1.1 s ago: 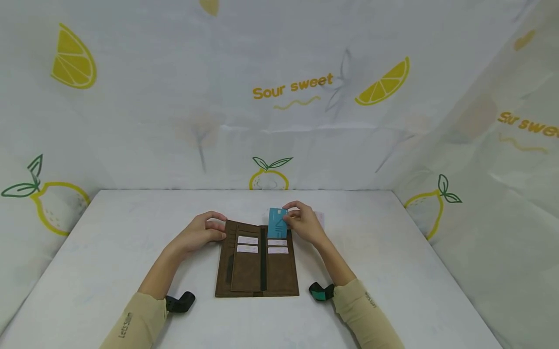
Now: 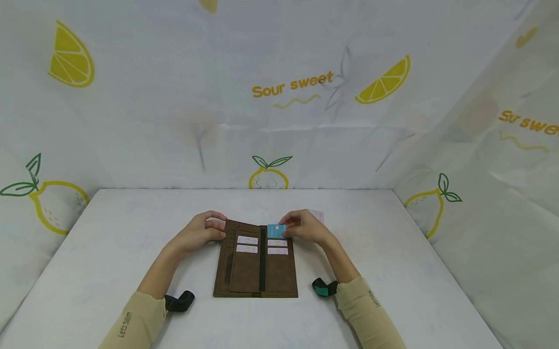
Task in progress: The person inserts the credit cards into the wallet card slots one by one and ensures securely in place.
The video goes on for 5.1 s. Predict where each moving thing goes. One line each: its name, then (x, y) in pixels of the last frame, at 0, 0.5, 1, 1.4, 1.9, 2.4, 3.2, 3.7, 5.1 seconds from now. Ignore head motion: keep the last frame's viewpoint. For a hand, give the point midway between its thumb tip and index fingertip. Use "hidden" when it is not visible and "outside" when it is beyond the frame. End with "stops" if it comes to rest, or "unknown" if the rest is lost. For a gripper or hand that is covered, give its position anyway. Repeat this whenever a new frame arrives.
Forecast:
pale pink patterned card: (316, 217) (316, 217) (316, 217) (316, 217) (316, 217) (315, 221) (311, 222) (283, 215) (250, 222)
right hand: (288, 232) (288, 235) (288, 232) (306, 215) (326, 213) (328, 218) (327, 217) (301, 207) (266, 218)

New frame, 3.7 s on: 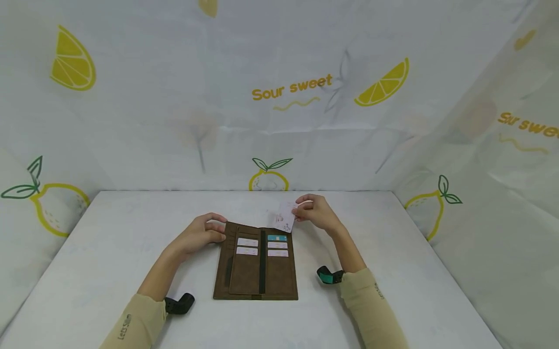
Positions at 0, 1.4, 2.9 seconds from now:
pale pink patterned card: (282, 217) (250, 224) (248, 235)
right hand: (301, 208) (266, 219) (261, 235)

